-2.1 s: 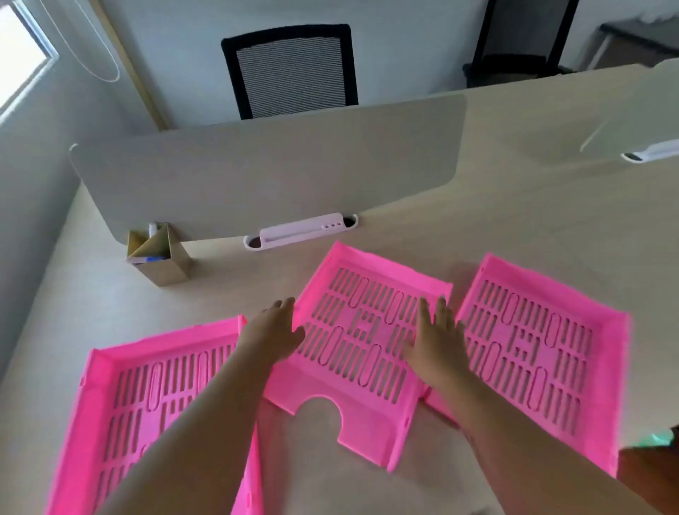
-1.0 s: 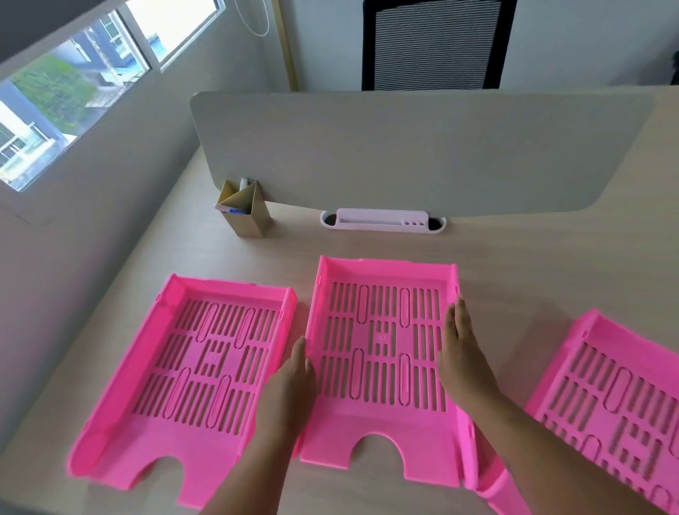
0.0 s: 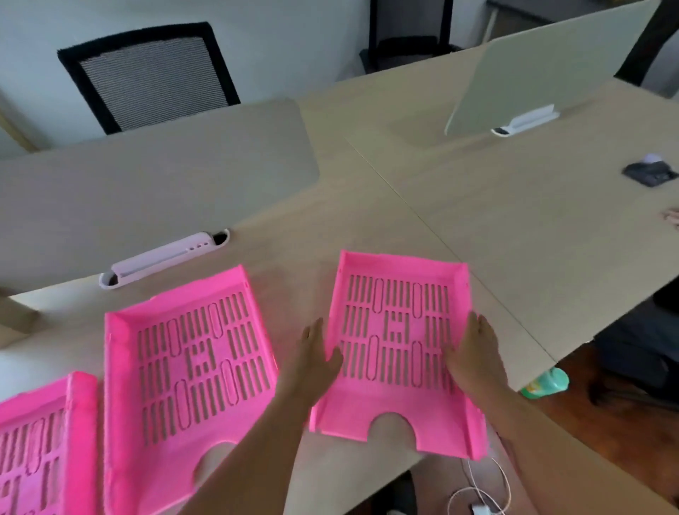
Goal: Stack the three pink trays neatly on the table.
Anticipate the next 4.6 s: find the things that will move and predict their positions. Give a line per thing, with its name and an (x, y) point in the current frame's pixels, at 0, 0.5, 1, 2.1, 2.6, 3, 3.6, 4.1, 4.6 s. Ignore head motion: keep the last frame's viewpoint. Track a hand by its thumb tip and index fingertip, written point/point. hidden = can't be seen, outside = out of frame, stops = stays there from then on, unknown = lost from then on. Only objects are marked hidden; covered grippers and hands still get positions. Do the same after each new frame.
pink slotted tray: (396, 340) (394, 308) (208, 361) (190, 359) (184, 357) (180, 362) (186, 371) stops
pink slotted tray: (27, 467) (27, 467) (27, 467) (27, 467) (27, 467) (27, 467) (27, 467) outside (110, 350)
left hand: (337, 348)/(324, 317) (321, 320)/(323, 313) (92, 414)/(104, 403) (81, 411)/(121, 407) (78, 470)/(135, 452) (78, 468)/(133, 462) outside outside outside
right hand: (447, 346)/(465, 317) (468, 298)/(462, 294) (281, 319)/(278, 301) (244, 322)/(254, 302) (257, 364)/(259, 358) (252, 370)/(259, 360) outside outside (166, 381)/(161, 356)

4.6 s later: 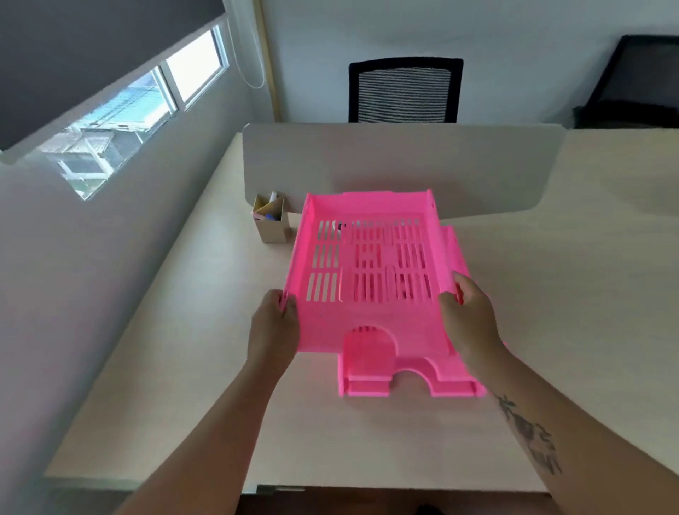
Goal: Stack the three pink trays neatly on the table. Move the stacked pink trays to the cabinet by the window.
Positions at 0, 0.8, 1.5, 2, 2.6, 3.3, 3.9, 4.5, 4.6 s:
pink slotted tray: (408, 345) (408, 345) (408, 335) (407, 326) (381, 345) outside hidden hidden hidden
pink slotted tray: (412, 316) (412, 316) (408, 310) (406, 297) (374, 314) outside hidden hidden hidden
pink slotted tray: (366, 268) (408, 276) (406, 277) (408, 263) (372, 278) outside hidden hidden hidden
left hand: (286, 294)/(293, 306) (343, 316)/(347, 317) (357, 339)/(359, 342) (350, 300)/(356, 308) (318, 351)/(335, 359) outside unknown
right hand: (447, 296)/(438, 280) (488, 306)/(476, 289) (471, 335)/(461, 339) (481, 305)/(463, 310) (463, 297)/(442, 305) outside unknown

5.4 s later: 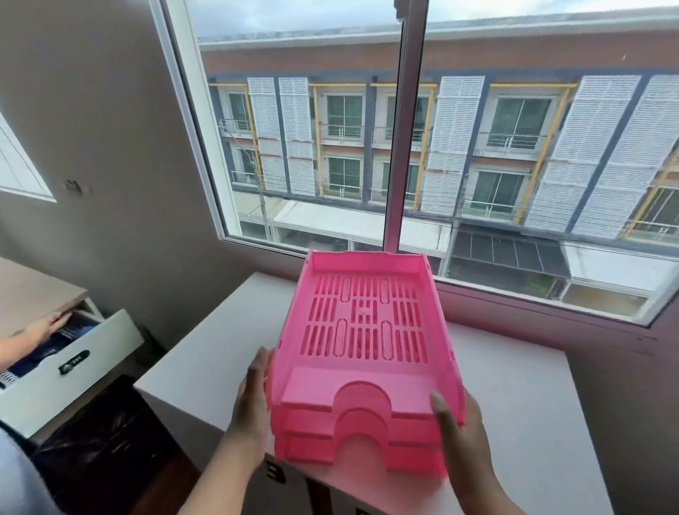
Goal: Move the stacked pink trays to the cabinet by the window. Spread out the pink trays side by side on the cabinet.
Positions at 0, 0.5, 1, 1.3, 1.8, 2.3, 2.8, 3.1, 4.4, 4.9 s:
pink slotted tray: (364, 359) (371, 351) (371, 351) (371, 351) (371, 351) (371, 351) (366, 349) (364, 345) (530, 408) (505, 416)
pink slotted tray: (364, 321) (362, 322) (276, 296) (214, 309) (227, 335) stops
left hand: (272, 340)/(291, 343) (297, 318)/(309, 312) (202, 296)/(217, 287) (130, 314)/(154, 302) (157, 342)/(174, 325) (210, 289)/(211, 284) (296, 346)/(291, 331) (296, 334)/(291, 326) (451, 366)/(446, 364) (438, 393)/(423, 354)
right hand: (433, 388)/(430, 368) (431, 337)/(431, 330) (337, 299)/(334, 296) (269, 311)/(272, 306) (281, 343)/(284, 335) (294, 288)/(300, 283) (432, 363)/(439, 334) (431, 364)/(433, 352) (659, 474)/(646, 440) (613, 466)/(606, 430)

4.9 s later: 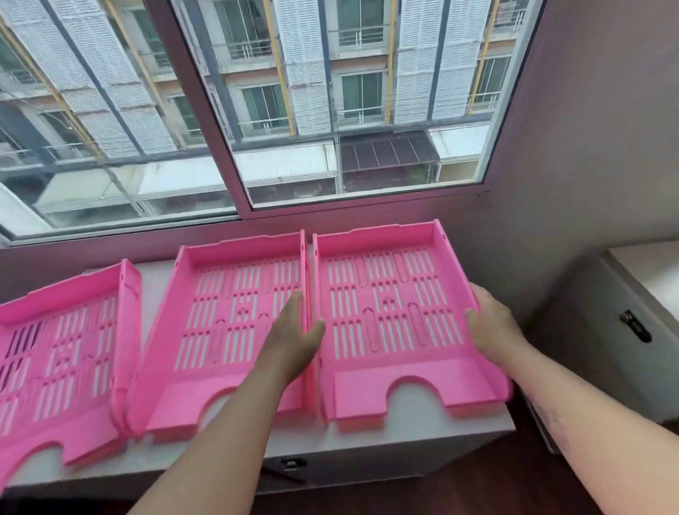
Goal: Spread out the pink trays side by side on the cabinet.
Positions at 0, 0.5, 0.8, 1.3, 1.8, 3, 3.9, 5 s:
pink slotted tray: (240, 321) (242, 320) (243, 312) (247, 299) stops
pink slotted tray: (390, 310) (391, 308) (384, 298) (380, 288) stops
pink slotted tray: (58, 363) (58, 363) (58, 363) (58, 363) (58, 363) (45, 378) (85, 320) (62, 336)
left hand: (324, 320)/(301, 288) (295, 324)/(294, 302) (301, 326)/(297, 298) (300, 312)/(299, 288) (326, 317)/(303, 296) (116, 354)/(110, 338) (142, 311)/(148, 303) (134, 380)/(102, 345)
right hand: (474, 312)/(466, 285) (388, 339)/(394, 304) (378, 323)/(385, 291) (374, 306)/(382, 277) (438, 299)/(445, 258) (235, 327)/(249, 295) (236, 315)/(256, 278) (296, 352)/(350, 306)

